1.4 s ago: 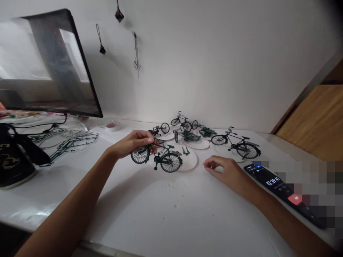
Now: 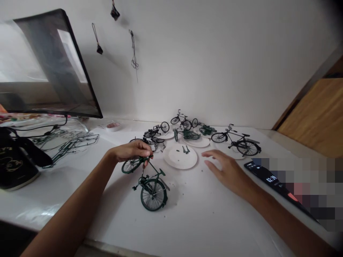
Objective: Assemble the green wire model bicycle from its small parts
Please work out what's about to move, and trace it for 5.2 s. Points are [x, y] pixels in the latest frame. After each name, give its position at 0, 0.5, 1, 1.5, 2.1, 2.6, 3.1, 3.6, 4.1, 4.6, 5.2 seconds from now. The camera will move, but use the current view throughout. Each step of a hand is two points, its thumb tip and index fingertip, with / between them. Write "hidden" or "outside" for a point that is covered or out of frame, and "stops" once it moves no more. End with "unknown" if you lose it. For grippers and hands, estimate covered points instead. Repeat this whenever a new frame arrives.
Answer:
green model bicycle: [146, 180] [163, 187] [161, 187] [161, 187] [159, 186] [167, 183] [167, 185] [184, 151] [193, 148] [197, 147] [193, 149]
small green wire kickstand: [186, 150] [186, 150] [186, 150] [185, 150] [191, 151] [186, 159] [185, 160] [162, 143] [179, 153] [179, 150] [181, 153]
left hand: [151, 155]/[151, 159] [167, 162]/[165, 166] [167, 161]/[164, 166] [164, 167]/[165, 167] [166, 165]/[167, 165] [178, 169]/[179, 155] [184, 162]/[181, 163] [161, 142]/[160, 144] [178, 151]/[177, 153] [177, 147]/[174, 149] [181, 154]/[184, 152]
right hand: [207, 159]/[202, 155] [205, 163]/[199, 162] [211, 159]/[206, 160] [192, 150]/[183, 148] [197, 153]/[190, 149] [187, 163]/[189, 163] [177, 187]/[176, 179] [191, 157]/[190, 157] [197, 152]/[197, 151] [199, 152]/[199, 151] [196, 154]/[195, 152]

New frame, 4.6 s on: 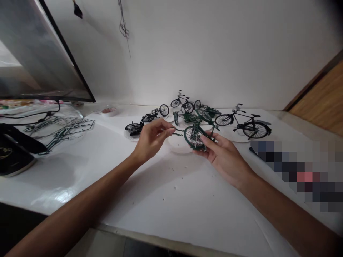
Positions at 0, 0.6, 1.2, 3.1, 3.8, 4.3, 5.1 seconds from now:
green model bicycle: [199, 128] [195, 131] [203, 132] [219, 166] [211, 184] [222, 142] [212, 182]
small green wire kickstand: [178, 133] [180, 135] hidden [159, 133] [161, 137] [163, 140] hidden
left hand: [176, 130]/[173, 132] [181, 137]/[184, 135] [181, 146]/[188, 144] [173, 128]/[177, 131] [182, 142]/[186, 145] [178, 132]/[178, 136] [185, 141]/[187, 143]
right hand: [202, 134]/[202, 134] [199, 137]/[197, 135] [196, 142]/[200, 133] [197, 156]/[213, 160] [196, 163]/[200, 170] [195, 152]/[209, 135] [196, 160]/[197, 165]

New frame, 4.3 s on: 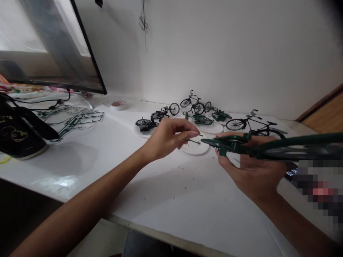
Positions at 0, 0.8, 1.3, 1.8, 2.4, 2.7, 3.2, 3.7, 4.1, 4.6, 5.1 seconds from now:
green model bicycle: [255, 148] [248, 188] [247, 190] [248, 182] [249, 188] [249, 171] [243, 135] [228, 128] [223, 131] stops
small green wire kickstand: [195, 139] hidden hidden hidden [190, 159] [190, 155] [191, 154] [196, 148] hidden hidden hidden
left hand: [200, 133]/[198, 137] [209, 142]/[209, 145] [209, 143]/[208, 147] [208, 147]/[206, 151] [203, 154]/[201, 154] [203, 149]/[204, 150] [199, 148]/[202, 150] [198, 137]/[199, 140] [203, 149]/[205, 150] [199, 145]/[202, 141] [199, 143]/[202, 144]
right hand: [214, 154]/[235, 139] [218, 163]/[221, 169] [221, 163]/[224, 172] [213, 167]/[216, 169] [212, 172]/[218, 176] [211, 164]/[210, 154] [210, 157]/[227, 143] [211, 148]/[218, 140] [210, 145]/[210, 140] [209, 148]/[210, 142] [208, 149]/[208, 142]

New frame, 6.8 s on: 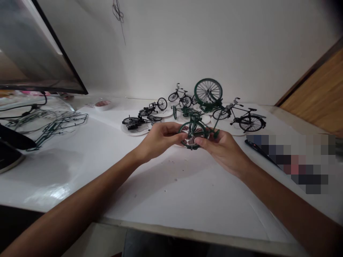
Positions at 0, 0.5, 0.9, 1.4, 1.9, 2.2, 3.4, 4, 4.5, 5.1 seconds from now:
green model bicycle: [201, 116] [184, 106] [186, 111] [188, 115] [190, 118] [190, 118] [189, 118] [195, 103] [198, 101] [190, 117]
tiny screw: hidden [202, 147] [202, 147] hidden hidden hidden [197, 145] [195, 128] [192, 127] [187, 128]
left hand: [189, 135]/[191, 135] [172, 120]/[174, 124] [175, 123]/[175, 129] [176, 125]/[176, 129] [177, 127]/[179, 131] [177, 127]/[179, 132] [177, 126]/[177, 131] [189, 127]/[181, 129] [191, 127]/[183, 128] [186, 129]/[183, 132]
right hand: [195, 139]/[193, 135] [202, 135]/[201, 137] [205, 144]/[200, 148] [205, 146]/[202, 152] [205, 147]/[199, 146] [204, 146]/[197, 145] [200, 145]/[202, 143] [198, 127]/[213, 131] [197, 126]/[210, 132] [195, 128]/[197, 133]

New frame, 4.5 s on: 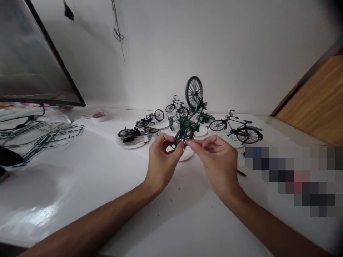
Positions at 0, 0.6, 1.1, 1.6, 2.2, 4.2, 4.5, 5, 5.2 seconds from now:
green model bicycle: [191, 116] [184, 132] [184, 135] [184, 138] [183, 138] [182, 140] stops
tiny screw: [186, 142] [181, 143] [181, 146] [180, 149] [182, 148] [181, 149] [181, 147] [182, 149] [183, 150]
left hand: [185, 143]/[176, 143] [180, 144]/[178, 147] [182, 147]/[179, 150] [182, 149]/[176, 152] stops
right hand: [191, 141]/[204, 148] [189, 144]/[191, 149] [191, 151]/[188, 156] [189, 154]/[186, 159] [188, 153]/[193, 163] [189, 152]/[189, 151] [186, 145]/[192, 149] unknown

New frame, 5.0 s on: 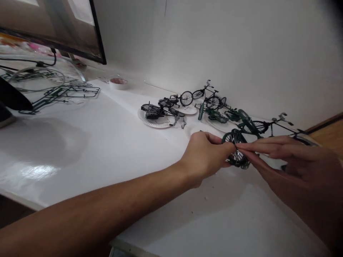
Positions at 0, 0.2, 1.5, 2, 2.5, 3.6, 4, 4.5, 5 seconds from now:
green model bicycle: [240, 136] [239, 137] [240, 140] [239, 140] [238, 140] [255, 155] [260, 176] [254, 178] [248, 177]
thin black screwdriver: [268, 175] [268, 175] [268, 175] [268, 175] hidden [273, 183] [288, 191] outside [324, 188]
tiny screw: [237, 146] [235, 146] hidden [233, 149] [230, 148] hidden hidden hidden hidden
left hand: [235, 146]/[225, 145] [234, 146]/[224, 145] [232, 149]/[227, 150] [231, 149]/[227, 150] [228, 147]/[223, 148] [237, 152]/[225, 154] [243, 169]/[226, 167] [244, 171]/[225, 169] [242, 174]/[230, 172]

